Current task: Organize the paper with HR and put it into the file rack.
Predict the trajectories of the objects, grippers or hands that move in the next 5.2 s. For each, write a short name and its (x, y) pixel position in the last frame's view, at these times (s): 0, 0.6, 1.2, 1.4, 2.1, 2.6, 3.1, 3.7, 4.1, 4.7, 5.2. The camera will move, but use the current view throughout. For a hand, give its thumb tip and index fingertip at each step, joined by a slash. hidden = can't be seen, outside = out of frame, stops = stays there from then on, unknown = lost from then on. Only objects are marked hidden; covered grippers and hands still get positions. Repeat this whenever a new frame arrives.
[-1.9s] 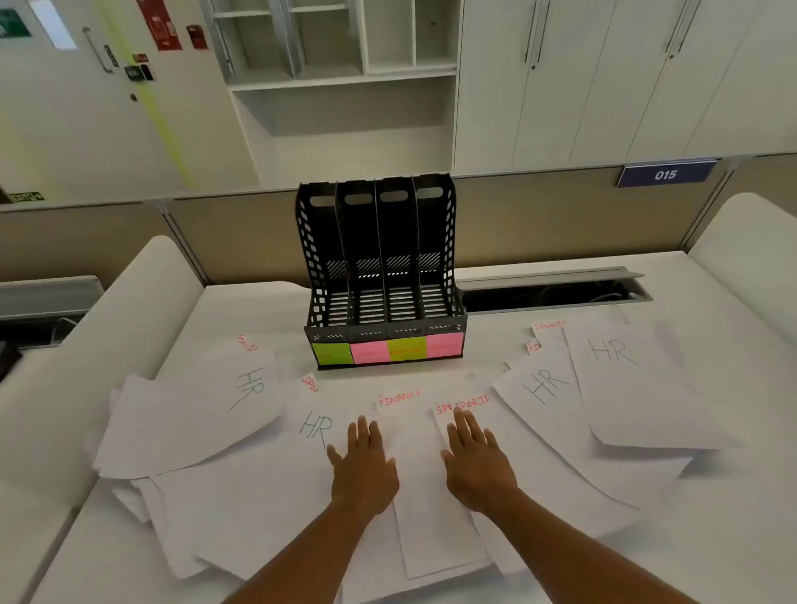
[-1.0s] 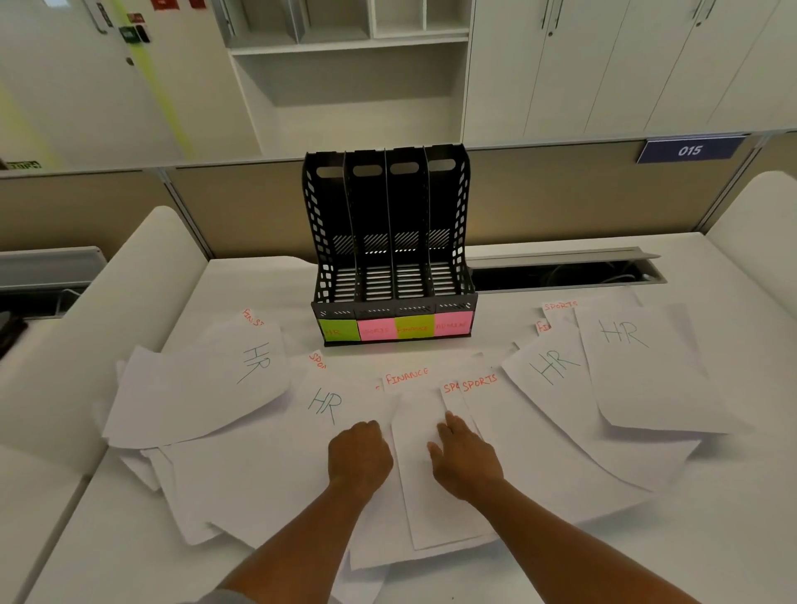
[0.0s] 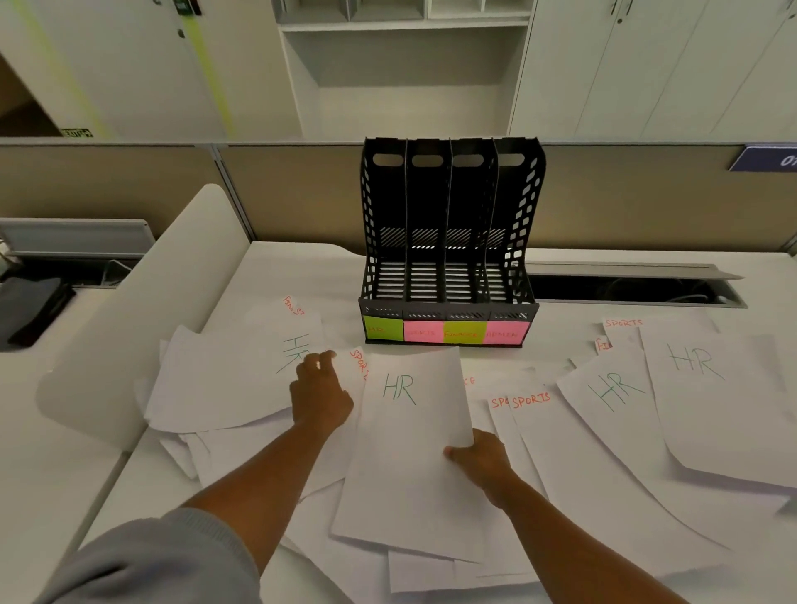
white sheet marked HR: (405, 455) (404, 444) (453, 489) (468, 505) (413, 470) (381, 449) (378, 471) (372, 473) hidden hidden hidden
white sheet marked HR: (230, 380) (244, 386) (396, 454) (417, 467) (446, 448) (494, 438) (476, 449) (466, 437) (469, 451) (475, 438) (494, 462)
left hand: (346, 389)/(331, 355) (333, 390)/(326, 347) (427, 386)/(424, 386) (453, 373)/(427, 374) (384, 387)/(375, 384) (382, 382)/(376, 389) (397, 370)/(396, 386) (389, 371)/(385, 376) (426, 398)/(416, 394) (434, 394)/(428, 394) (447, 414)/(439, 403)
right hand: (445, 450)/(451, 439) (440, 427)/(445, 422) (421, 419)/(432, 413) (444, 432)/(452, 425) (501, 420)/(504, 422) (557, 424)/(556, 421) (523, 414)/(523, 412) (524, 410)/(523, 403) (549, 413)/(554, 412) (606, 454)/(612, 442) (602, 438)/(614, 437)

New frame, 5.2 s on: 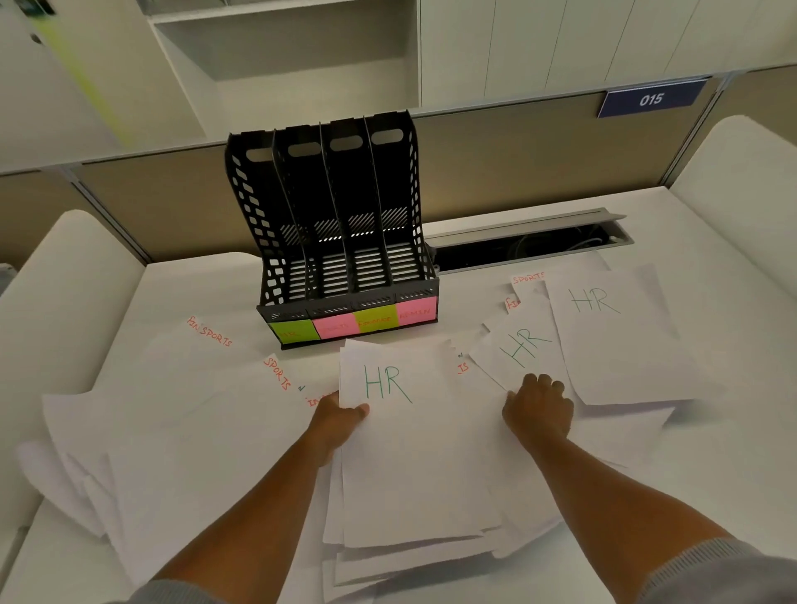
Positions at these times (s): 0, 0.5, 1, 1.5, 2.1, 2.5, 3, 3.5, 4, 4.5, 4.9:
white sheet marked HR: (560, 392) (563, 402) (524, 418) (426, 437) (444, 435) (439, 445) hidden hidden hidden hidden hidden
white sheet marked HR: (620, 338) (620, 338) (620, 338) (620, 338) (620, 338) (610, 346) (462, 407) (399, 411) (370, 372) (343, 308) (351, 354)
left hand: (366, 404)/(361, 394) (369, 399)/(363, 389) (373, 393)/(370, 382) (392, 379)/(380, 375) (401, 384)/(390, 380) (393, 396)/(382, 391) (365, 392)/(363, 396) (350, 397)/(343, 394) (332, 372)/(322, 358) (326, 310)/(303, 297) (318, 323)/(298, 313)
right hand: (515, 393)/(527, 389) (490, 382)/(520, 357) (452, 352)/(460, 365) (403, 357)/(404, 378) (567, 401)/(575, 377) (553, 375)/(559, 361) (379, 416)/(388, 420) (425, 368)/(450, 360) (407, 360)/(412, 348) (369, 312)/(391, 302) (380, 324)/(394, 310)

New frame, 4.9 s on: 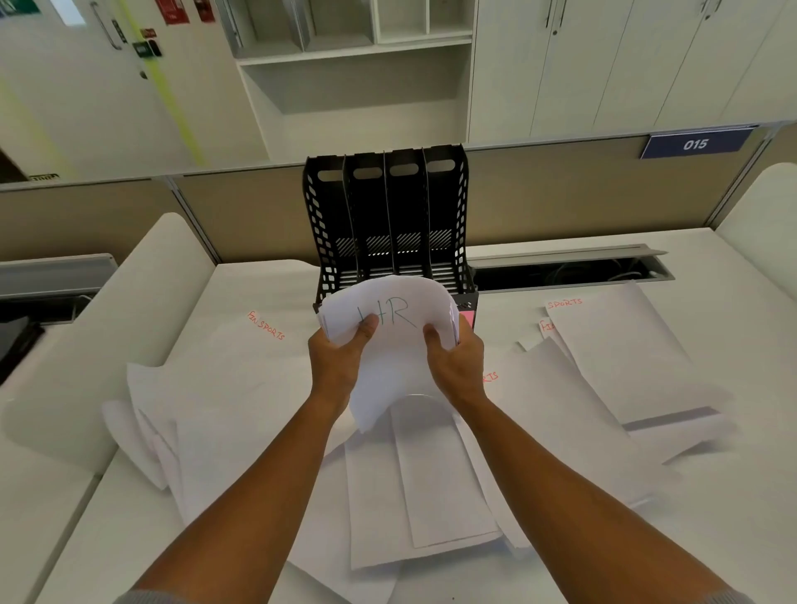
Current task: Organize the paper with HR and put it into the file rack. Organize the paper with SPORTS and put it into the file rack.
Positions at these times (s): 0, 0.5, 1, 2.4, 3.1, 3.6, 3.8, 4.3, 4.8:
white sheet marked HR: (396, 349) (390, 344) (391, 343) (351, 250) (314, 184) (322, 240) (321, 242) (324, 254) (324, 254)
white sheet marked SPORTS: (249, 442) (249, 442) (249, 442) (249, 442) (249, 442) (249, 442) (249, 442) (265, 449) (261, 450)
left hand: (373, 315)/(355, 307) (330, 291)/(341, 302) (311, 282)/(338, 299) (317, 333)/(309, 331) (332, 380)/(324, 367) (316, 370)/(303, 355) (308, 382)/(286, 358) (283, 386)/(283, 385) (323, 425)/(316, 418)
right hand: (426, 323)/(439, 311) (427, 336)/(437, 322) (430, 340)/(436, 328) (391, 266)/(383, 277) (335, 234)/(336, 231) (338, 272)/(343, 278) (336, 276)/(345, 280) (368, 336)/(363, 334) (405, 407)/(415, 401)

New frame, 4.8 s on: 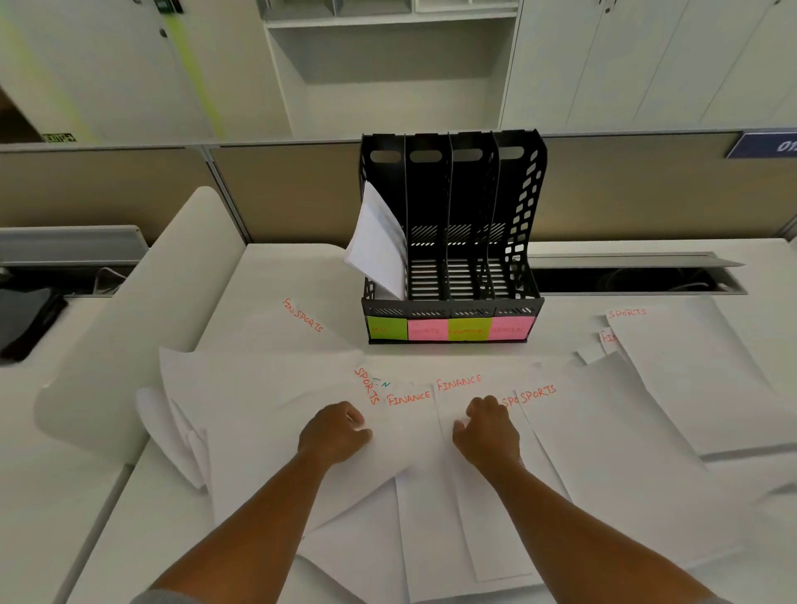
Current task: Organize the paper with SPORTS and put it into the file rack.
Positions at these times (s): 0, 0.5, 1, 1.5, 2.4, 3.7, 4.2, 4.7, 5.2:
white sheet marked SPORTS: (305, 455) (301, 459) (303, 458) (426, 508) (414, 486) (382, 450) hidden hidden hidden
white sheets marked SPORTS: (623, 461) (623, 461) (619, 456) (618, 472) (497, 448) (448, 438) (435, 448) (431, 316) (428, 345)
left hand: (370, 431)/(362, 422) (406, 490)/(369, 411) (388, 439)/(383, 416) (463, 412)/(438, 397) (379, 415)/(379, 413) (388, 405)/(378, 404) (409, 403)/(396, 397) (425, 317)/(384, 297) (364, 394)/(350, 372)
right hand: (459, 419)/(468, 412) (473, 431)/(482, 415) (523, 452)/(538, 435) (538, 432)/(535, 430) (435, 422)/(431, 417) (490, 398)/(501, 400) (463, 418)/(468, 403) (463, 330)/(484, 312) (477, 362)/(474, 352)

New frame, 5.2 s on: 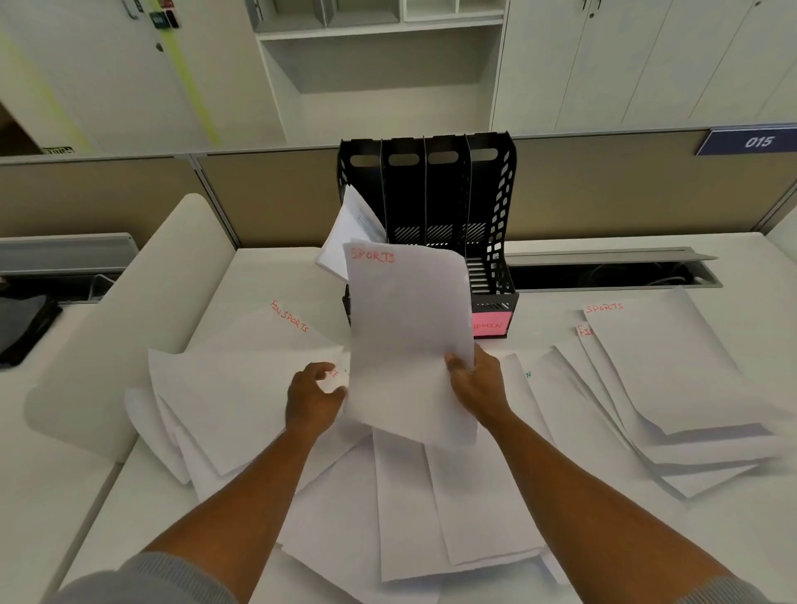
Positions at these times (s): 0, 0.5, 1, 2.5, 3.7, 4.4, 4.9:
white sheets marked SPORTS: (411, 342) (414, 435) (408, 434) hidden hidden hidden hidden
white sheet marked SPORTS: (247, 364) (247, 364) (254, 383) (467, 409) (523, 441) (484, 462) hidden
white sheet marked SPORTS: (675, 361) (675, 361) (675, 361) (675, 361) (676, 364) (544, 393) (503, 394)
left hand: (345, 389)/(332, 369) (306, 402)/(275, 379) (336, 379)/(319, 355) (431, 368)/(417, 366) (491, 387)/(478, 385) (463, 376)/(459, 380) (476, 365)/(460, 369)
right hand: (451, 355)/(449, 346) (443, 425)/(435, 414) (442, 423)/(436, 413) (503, 392)/(503, 393) (660, 442)/(657, 428) (479, 403)/(479, 404) (450, 418)/(450, 430)

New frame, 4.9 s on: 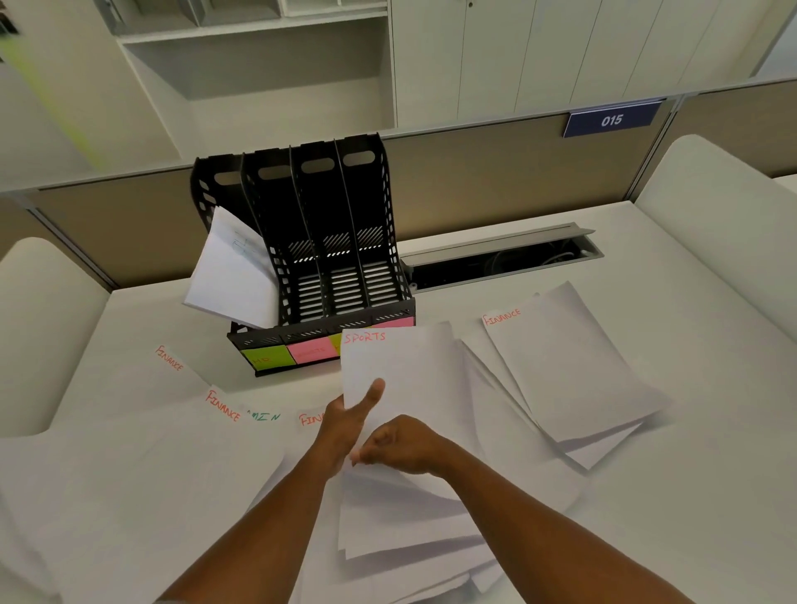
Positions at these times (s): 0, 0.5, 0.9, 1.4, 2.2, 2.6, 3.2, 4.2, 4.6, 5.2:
white sheet marked SPORTS: (411, 405) (402, 417) (380, 376) (387, 313) (373, 343) (377, 322) (376, 367) (323, 237) (281, 207) (288, 249)
left hand: (377, 383)/(367, 386) (367, 390)/(360, 389) (356, 358)/(347, 349) (364, 306)/(345, 296) (277, 293)/(315, 301) (327, 302)/(313, 281) (321, 345)/(326, 343) (300, 380)/(294, 375) (322, 412)/(312, 397) (313, 408)/(306, 398)
right hand: (353, 447)/(359, 457) (429, 380)/(466, 375) (421, 364)/(437, 371) (391, 327)/(416, 309) (410, 351)/(416, 339) (419, 327)/(421, 318) (425, 344)/(421, 345) (369, 265)/(362, 267) (316, 258)/(309, 251) (293, 289)/(300, 267)

